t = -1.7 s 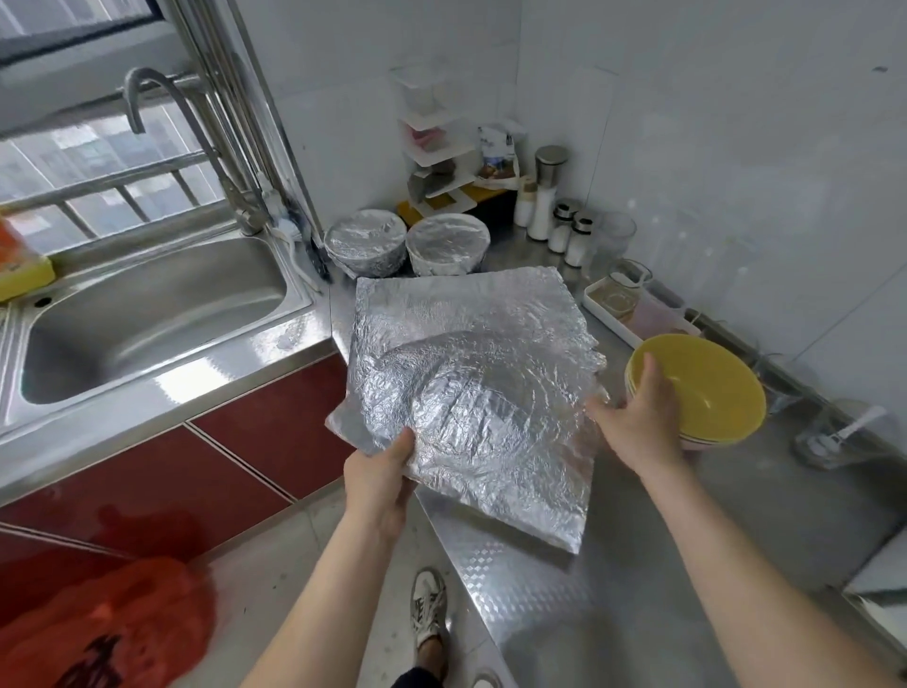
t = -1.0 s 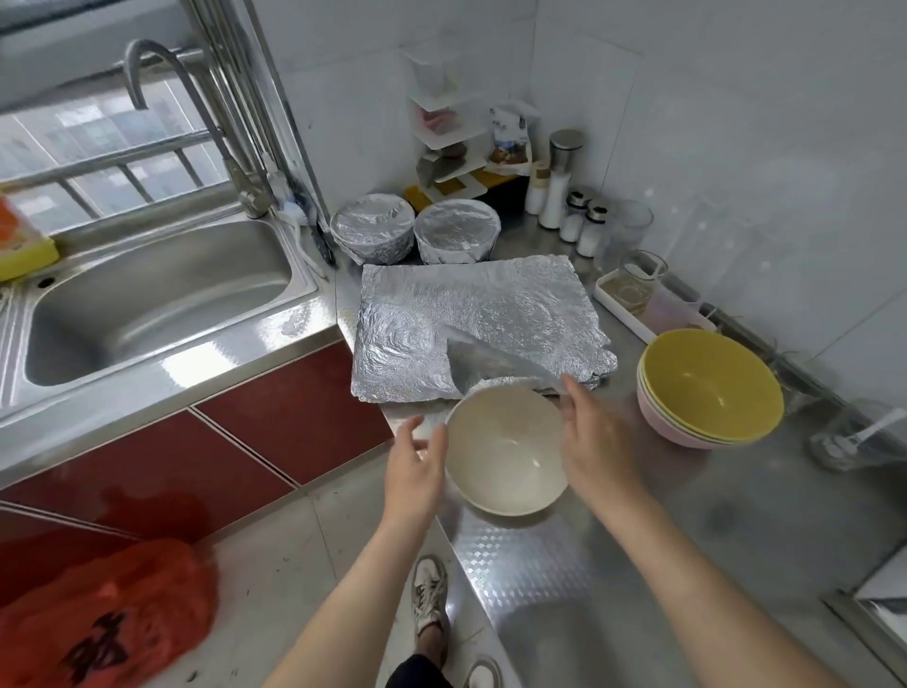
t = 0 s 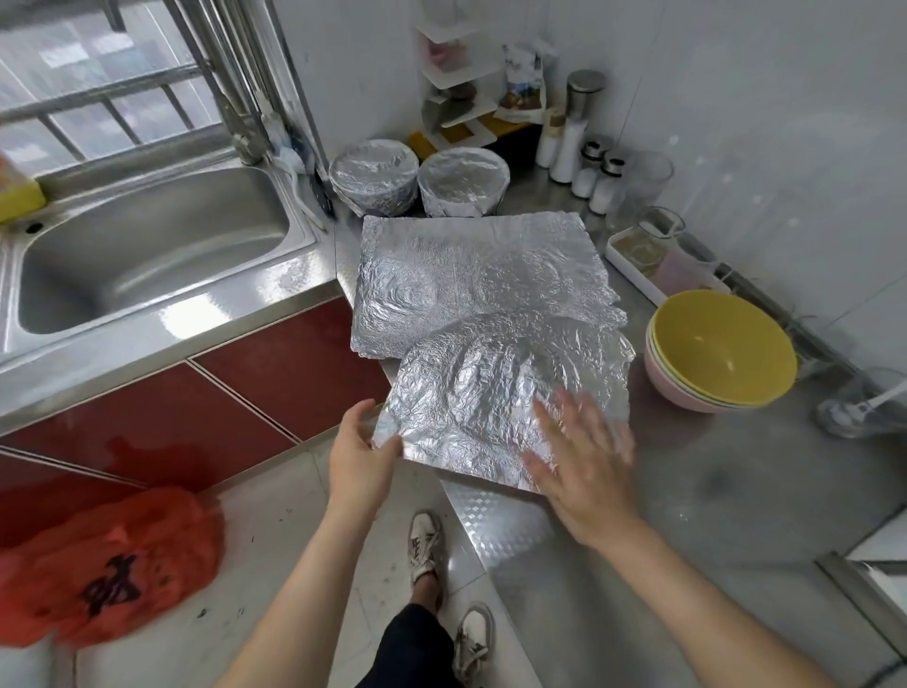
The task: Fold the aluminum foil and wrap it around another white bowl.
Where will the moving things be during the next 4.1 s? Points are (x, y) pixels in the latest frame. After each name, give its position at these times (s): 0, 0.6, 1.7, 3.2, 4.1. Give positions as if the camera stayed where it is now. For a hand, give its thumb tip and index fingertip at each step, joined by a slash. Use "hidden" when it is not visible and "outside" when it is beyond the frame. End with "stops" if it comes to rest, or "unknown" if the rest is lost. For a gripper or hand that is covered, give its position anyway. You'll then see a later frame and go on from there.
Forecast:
left hand: (397, 437)/(377, 402) (505, 468)/(504, 465) (512, 466)/(510, 453) (509, 464)/(506, 470) (417, 444)/(383, 414)
right hand: (527, 445)/(537, 399) (561, 403)/(589, 391) (590, 403)/(612, 361) (536, 460)/(534, 471) (540, 464)/(521, 475)

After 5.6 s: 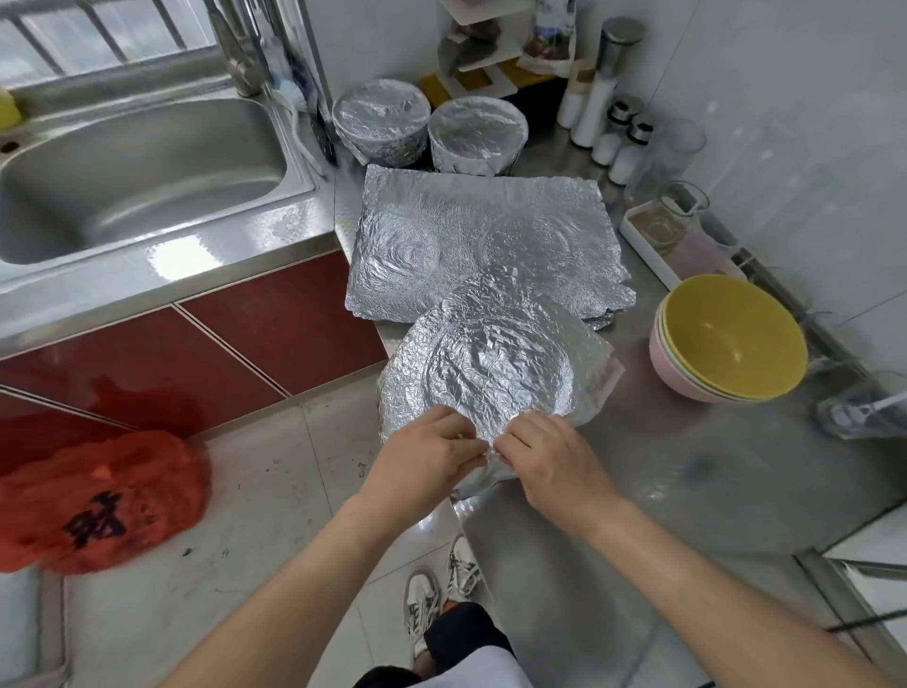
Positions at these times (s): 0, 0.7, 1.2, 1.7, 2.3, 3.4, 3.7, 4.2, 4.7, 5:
aluminum foil sheet: (496, 372) (486, 386) (482, 384) (480, 376) (479, 370) (460, 383) (460, 387) (464, 391) (483, 385) (486, 385)
left hand: (488, 455)/(485, 452) (428, 408)/(400, 377) (416, 433)/(389, 373) (504, 453)/(500, 439) (492, 450)/(489, 453) (514, 456)/(500, 467) (506, 457)/(502, 454) (478, 464)/(483, 461) (506, 447)/(507, 430) (492, 453)/(495, 437)
right hand: (518, 455)/(511, 460) (526, 457)/(524, 446) (547, 457)/(519, 447) (551, 450)/(530, 443) (534, 441)/(527, 451) (547, 418)/(575, 446) (552, 399)/(567, 412) (517, 465)/(517, 467) (545, 443)/(527, 434) (520, 446)/(519, 447)

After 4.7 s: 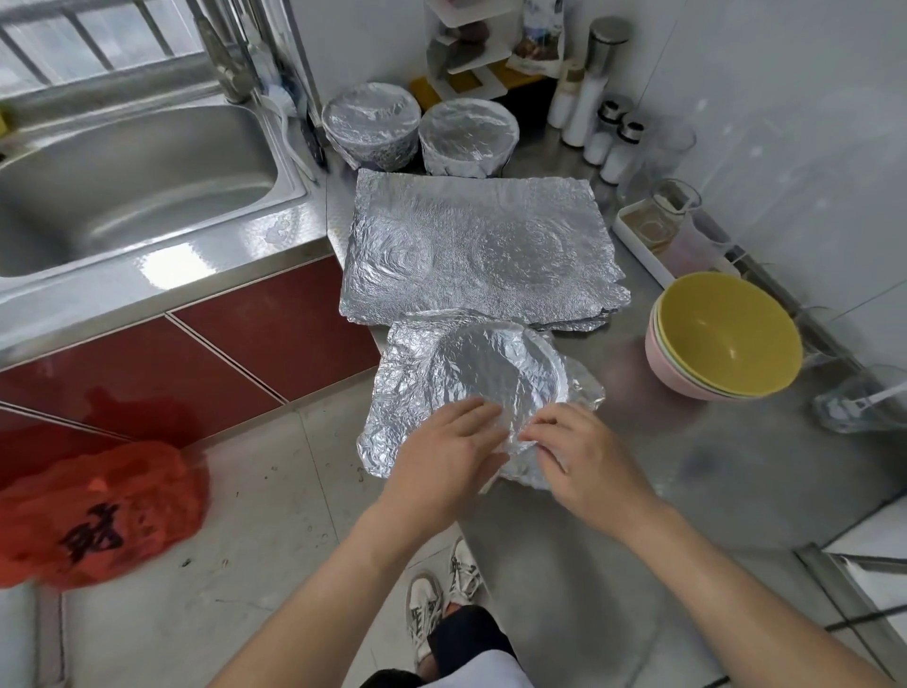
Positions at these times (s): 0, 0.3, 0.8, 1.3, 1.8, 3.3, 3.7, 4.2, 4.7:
aluminum foil sheet: (479, 389) (482, 389) (483, 387) (483, 385) (485, 392) (517, 426) (524, 423) (528, 421) (525, 413)
left hand: (503, 451)/(504, 434) (489, 457)/(492, 441) (484, 443)/(478, 450) (504, 454)/(503, 438) (508, 450)/(499, 455) (519, 493)/(513, 483) (539, 485)/(529, 489) (512, 490)/(508, 482) (531, 476)/(519, 487)
right hand: (543, 446)/(525, 438) (518, 450)/(517, 451) (507, 456)/(507, 455) (541, 443)/(527, 433) (531, 450)/(529, 456) (551, 491)/(551, 485) (569, 493)/(564, 496) (550, 492)/(554, 497) (540, 488)/(550, 488)

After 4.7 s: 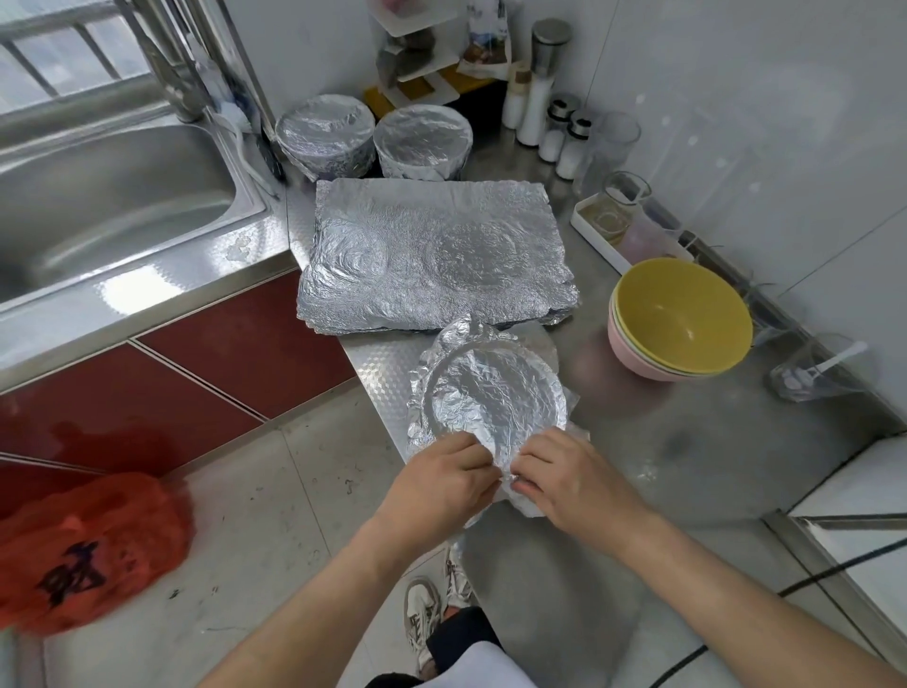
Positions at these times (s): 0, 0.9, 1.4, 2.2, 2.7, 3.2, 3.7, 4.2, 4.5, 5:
aluminum foil sheet: (493, 409) (483, 409) (485, 401) (473, 401) (474, 409) (477, 423) (477, 431) (479, 439) stops
left hand: (502, 470)/(492, 482) (477, 469)/(475, 465) (485, 465)/(474, 473) (506, 490)/(504, 479) (423, 390)/(423, 370) (421, 371)/(420, 365) (434, 363)/(438, 367) (436, 364)/(441, 365) (444, 363)/(448, 362) (452, 364)/(457, 361)
right hand: (513, 480)/(523, 480) (552, 451)/(532, 443) (504, 460)/(520, 473) (540, 410)/(553, 426) (536, 409)/(547, 411) (530, 368)/(532, 353) (506, 353)/(504, 346) (486, 354)/(479, 349) (469, 355)/(465, 353) (466, 359)/(460, 361)

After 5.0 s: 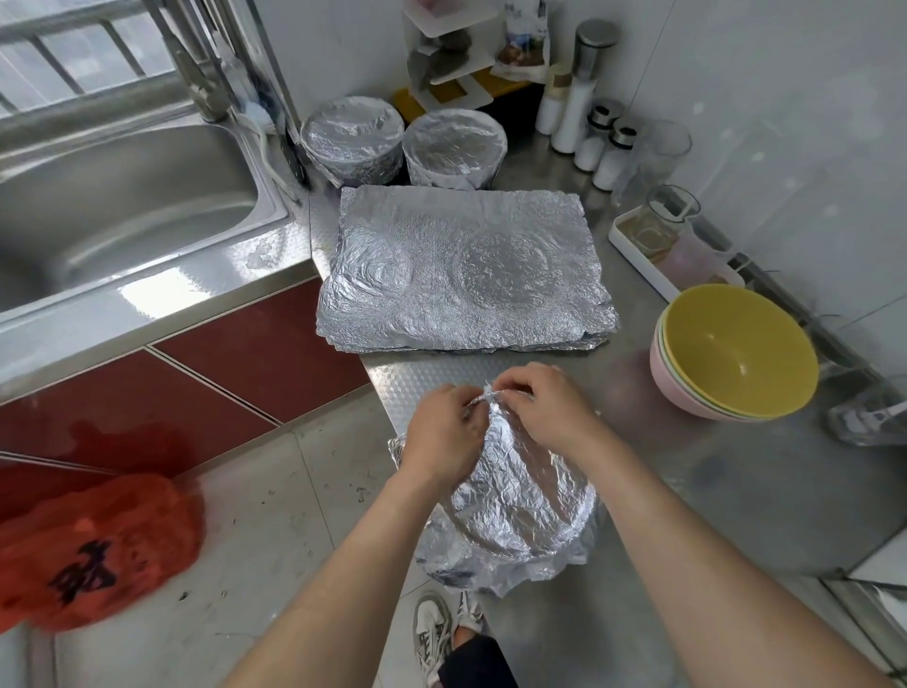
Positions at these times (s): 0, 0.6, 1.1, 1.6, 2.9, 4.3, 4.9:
aluminum foil sheet: (510, 485) (514, 486) (518, 491) (524, 478) (519, 463) (524, 486) (530, 480)
left hand: (483, 395)/(488, 390) (485, 395)/(497, 378) (480, 400)/(486, 400) (471, 405)/(461, 414) (469, 420)/(464, 398) (465, 413)/(471, 417) (457, 409)/(476, 401)
right hand: (498, 389)/(491, 390) (501, 393)/(487, 372) (493, 396)/(497, 397) (526, 382)/(523, 366) (540, 377)/(533, 378) (510, 390)/(495, 403) (514, 387)/(505, 394)

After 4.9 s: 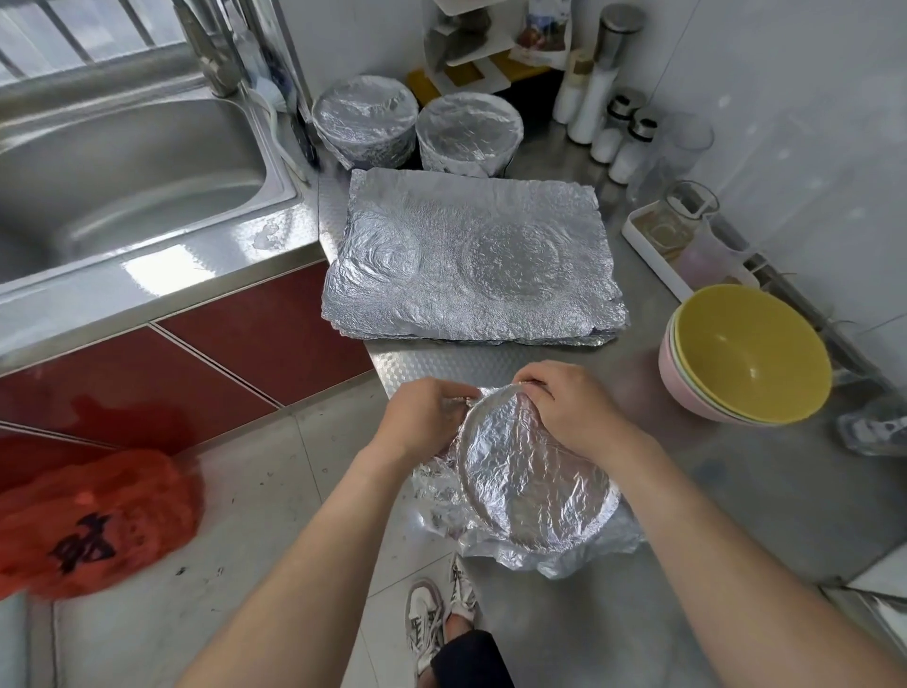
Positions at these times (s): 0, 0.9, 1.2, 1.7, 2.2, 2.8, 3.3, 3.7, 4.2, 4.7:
aluminum foil sheet: (531, 474) (532, 427) (530, 402) (543, 420) (557, 430) (555, 438) (561, 438) (558, 443) (557, 443) (564, 434)
left hand: (460, 400)/(480, 392) (507, 341)/(499, 367) (502, 337)/(508, 310) (531, 326)/(543, 319) (558, 335)/(572, 332) (571, 352)/(579, 347) (564, 351)/(570, 347) (567, 351)/(576, 339) (576, 354)/(559, 372) (595, 342)/(597, 350)
right hand: (520, 380)/(511, 387) (570, 348)/(560, 350) (598, 359)/(588, 361) (602, 360)/(588, 371) (606, 349)/(598, 360) (596, 365)/(589, 350) (575, 340)/(561, 342) (579, 352)/(570, 344) (593, 365)/(575, 362) (609, 359)/(597, 354)

